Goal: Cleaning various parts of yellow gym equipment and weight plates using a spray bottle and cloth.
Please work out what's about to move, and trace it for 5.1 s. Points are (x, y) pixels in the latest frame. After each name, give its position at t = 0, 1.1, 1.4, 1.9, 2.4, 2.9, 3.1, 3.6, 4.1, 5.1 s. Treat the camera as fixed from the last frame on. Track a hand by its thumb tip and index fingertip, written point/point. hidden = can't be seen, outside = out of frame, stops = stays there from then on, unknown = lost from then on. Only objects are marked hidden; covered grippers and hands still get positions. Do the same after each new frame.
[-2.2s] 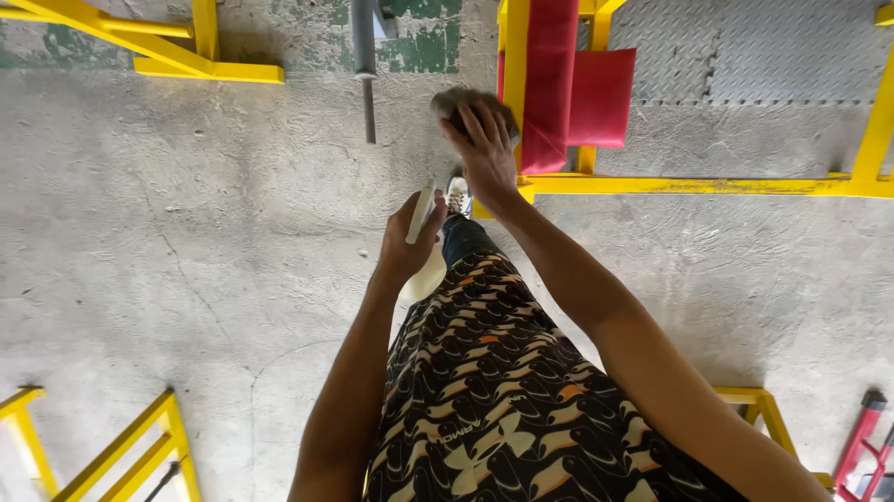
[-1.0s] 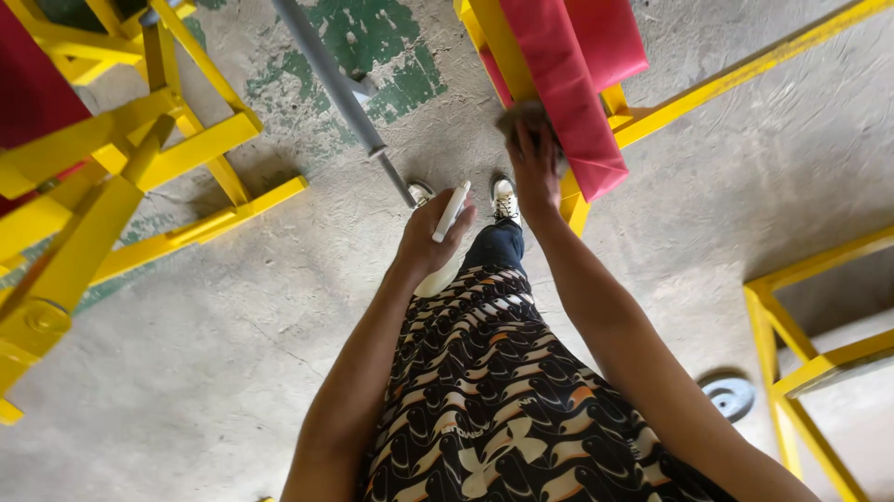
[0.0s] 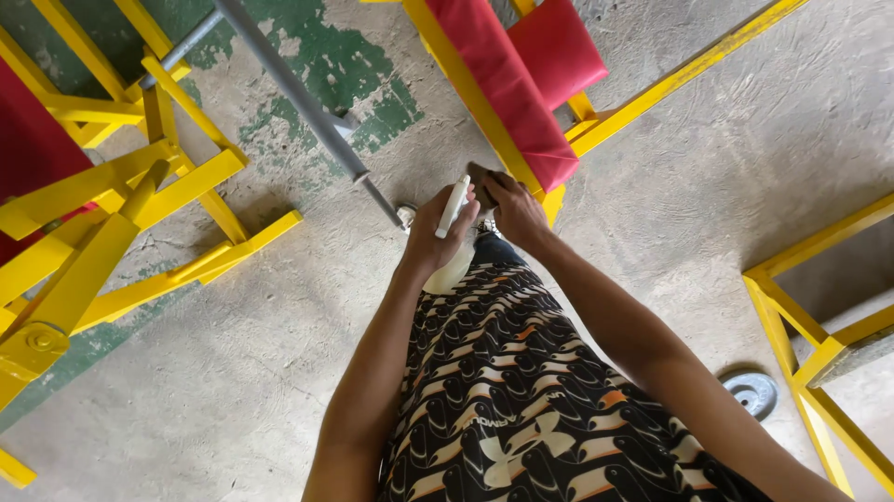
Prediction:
white spray bottle: (448, 240) (498, 234) (503, 230) (472, 267) (398, 362) (349, 475) (335, 501) (296, 500) (240, 384) (233, 341)
gray cleaning cloth: (487, 185) (532, 127) (530, 132) (469, 136) (396, 282) (330, 394) (314, 412) (265, 393) (198, 289) (200, 260)
left hand: (475, 202)/(471, 187) (521, 191)/(510, 179) (524, 186)/(513, 172) (481, 223)/(469, 209) (379, 331)/(372, 321) (321, 461)/(311, 446) (304, 491)/(295, 476) (263, 493)/(261, 481) (210, 375)/(221, 370) (215, 331)/(211, 328)
right hand: (500, 210)/(483, 176) (527, 156)/(549, 110) (524, 163)/(527, 114) (485, 165)/(457, 128) (411, 289)/(372, 278) (347, 396)/(311, 390) (330, 413)/(292, 409) (278, 394)/(242, 392) (210, 292)/(175, 280) (211, 263)/(185, 254)

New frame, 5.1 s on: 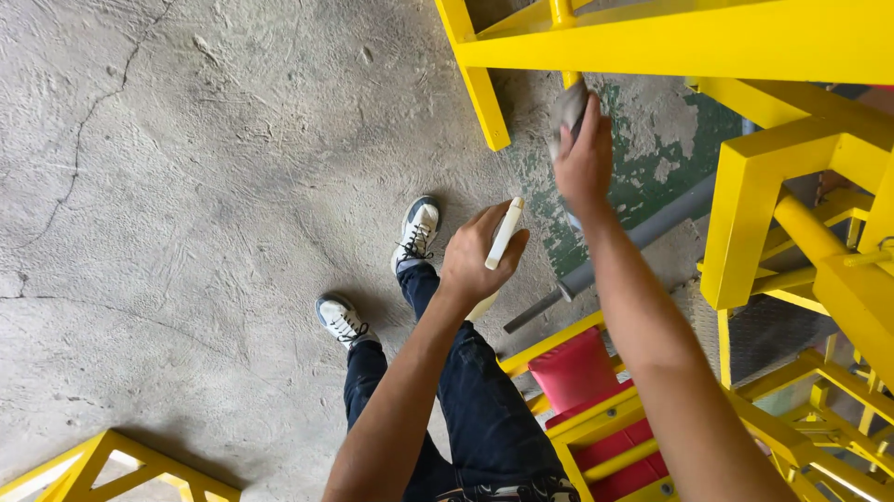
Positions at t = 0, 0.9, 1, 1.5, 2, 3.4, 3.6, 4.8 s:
white spray bottle: (493, 261) (490, 258) (485, 253) (437, 221) (401, 186) (448, 164) (444, 165) (395, 133)
gray cleaning cloth: (571, 112) (576, 128) (563, 110) (558, 30) (520, 36) (493, 118) (467, 92) (432, 51)
left hand: (525, 237)/(513, 202) (515, 231)/(504, 205) (510, 228)/(500, 204) (456, 193)/(450, 164) (412, 159)/(405, 154) (462, 147)/(454, 128) (458, 146)/(452, 131) (402, 108)/(395, 92)
right hand: (560, 128)/(593, 92) (594, 162)/(562, 118) (568, 122)/(542, 84) (551, 78)/(523, 37) (511, 55)/(493, 29) (482, 138)/(503, 106) (469, 118)/(476, 76) (449, 78)/(430, 40)

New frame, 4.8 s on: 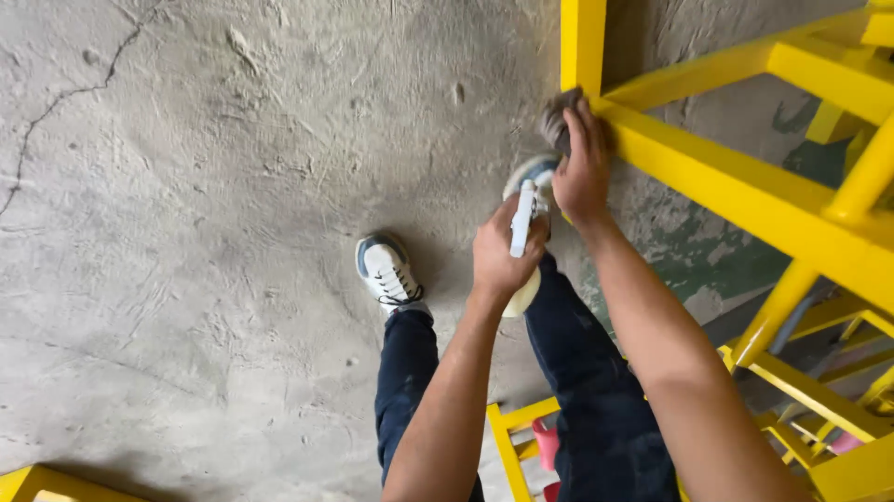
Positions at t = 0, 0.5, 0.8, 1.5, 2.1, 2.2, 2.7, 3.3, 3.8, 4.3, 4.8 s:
white spray bottle: (521, 248) (529, 144) (539, 150) (549, 169) (613, 253) (638, 264) (711, 354) outside outside outside hidden
gray cleaning cloth: (564, 120) (580, 7) (581, 14) (584, 43) (860, 68) outside (873, 57) outside outside outside outside
left hand: (540, 220)/(532, 191) (549, 102)/(543, 86) (556, 113)/(550, 99) (568, 130)/(562, 112) (659, 218)/(641, 176) (692, 229)/(674, 181) (794, 349)/(776, 284) outside/(880, 424) outside outside unknown
right hand: (572, 155)/(569, 109) (559, 42)/outside (566, 65)/outside (574, 94)/(585, 26) (812, 142)/(843, 68) (886, 170)/outside (856, 42)/outside (869, 49)/outside outside outside outside

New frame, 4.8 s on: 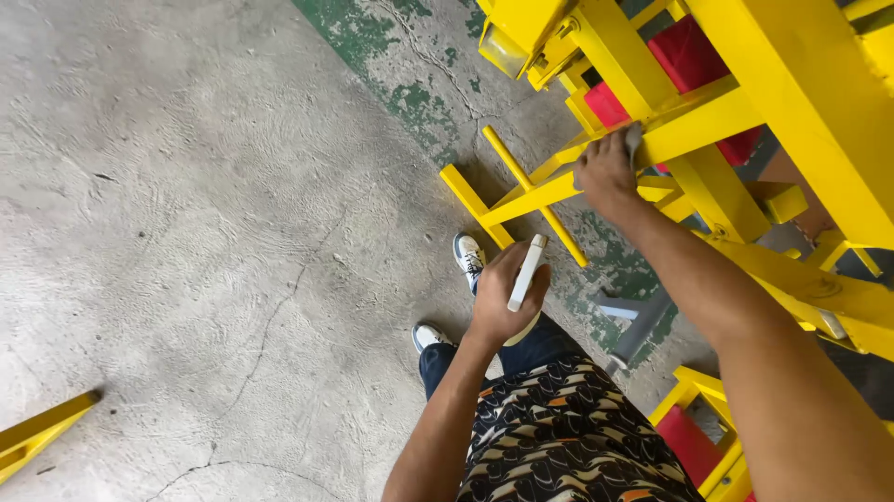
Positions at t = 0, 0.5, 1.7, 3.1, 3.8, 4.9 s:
white spray bottle: (521, 291) (554, 318) (747, 305) (632, 162) (623, 126) (697, 120)
gray cleaning cloth: (615, 151) (667, 150) outside (855, 177) (823, 125) (710, 216)
left hand: (545, 271)/(539, 256) (584, 294)/(588, 260) (848, 264)/(807, 249) (722, 133)/(729, 92) (696, 101)/(718, 64) (774, 97)/(789, 56)
right hand: (592, 174)/(594, 149) (646, 174)/(629, 156) outside (792, 197)/(803, 151) (785, 125)/(819, 80) (734, 243)/(754, 234)

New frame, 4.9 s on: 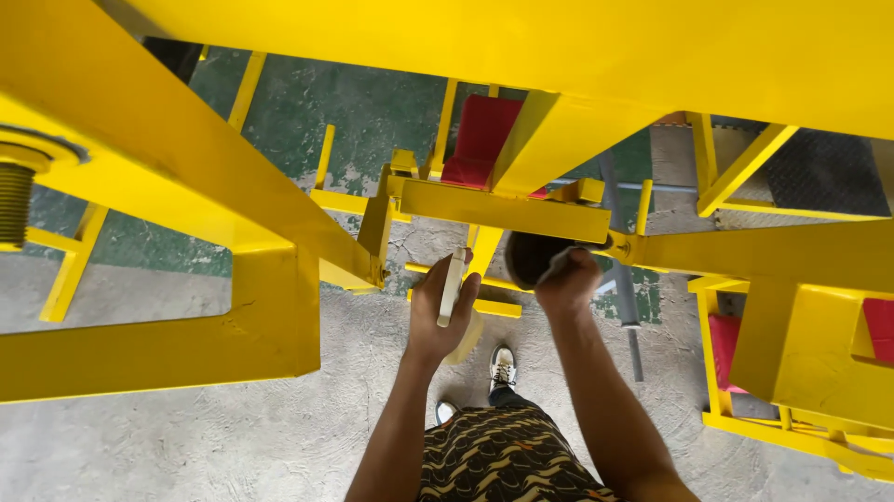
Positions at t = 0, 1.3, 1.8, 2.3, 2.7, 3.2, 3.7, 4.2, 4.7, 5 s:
white spray bottle: (455, 307) (457, 360) (484, 373) (542, 386) (600, 406) (546, 386) (523, 334) (524, 354) (527, 353) (534, 348)
gray cleaning cloth: (546, 259) (457, 251) (575, 240) (608, 273) (636, 257) (549, 287) (545, 260) (547, 220) (544, 214) (556, 215)
left hand: (474, 277)/(467, 255) (486, 336)/(482, 325) (512, 352)/(508, 325) (570, 362)/(564, 337) (628, 380)/(615, 365) (557, 354)/(547, 346) (534, 305)/(527, 300) (531, 327)/(520, 314) (535, 326)/(522, 314) (545, 323)/(532, 309)
right hand: (571, 262)/(573, 253) (487, 243)/(475, 235) (561, 249)/(581, 223) (587, 293)/(575, 275) (628, 293)/(624, 267) (569, 289)/(548, 273) (558, 265)/(545, 246) (546, 244)/(535, 211) (539, 237)/(538, 201) (545, 237)/(559, 198)

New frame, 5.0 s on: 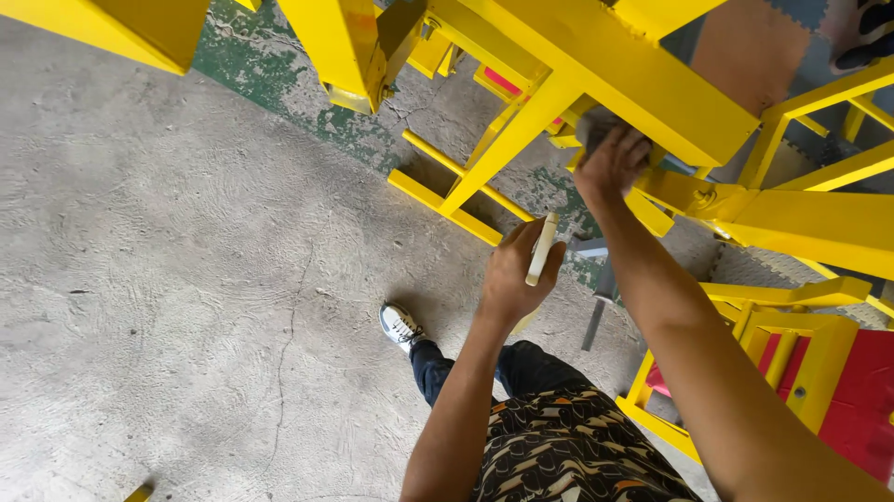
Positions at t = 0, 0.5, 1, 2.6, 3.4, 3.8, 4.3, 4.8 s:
white spray bottle: (532, 271) (524, 277) (530, 281) (363, 230) (382, 137) (384, 159) (380, 157) (323, 190)
gray cleaning cloth: (609, 137) (628, 146) (606, 134) hidden hidden hidden hidden (429, 115)
left hand: (562, 245)/(552, 222) (553, 253)/(542, 227) (555, 256)/(544, 233) (385, 195)/(358, 159) (420, 103)/(409, 62) (431, 113)/(407, 70) (425, 110)/(401, 67) (361, 139)/(352, 103)
right hand: (580, 160)/(624, 117) (601, 167)/(602, 142) (594, 152)/(591, 134) outside (412, 24)/(390, 28) (376, 10)/(354, 20) (385, 41)/(365, 48) (424, 37)/(400, 40)

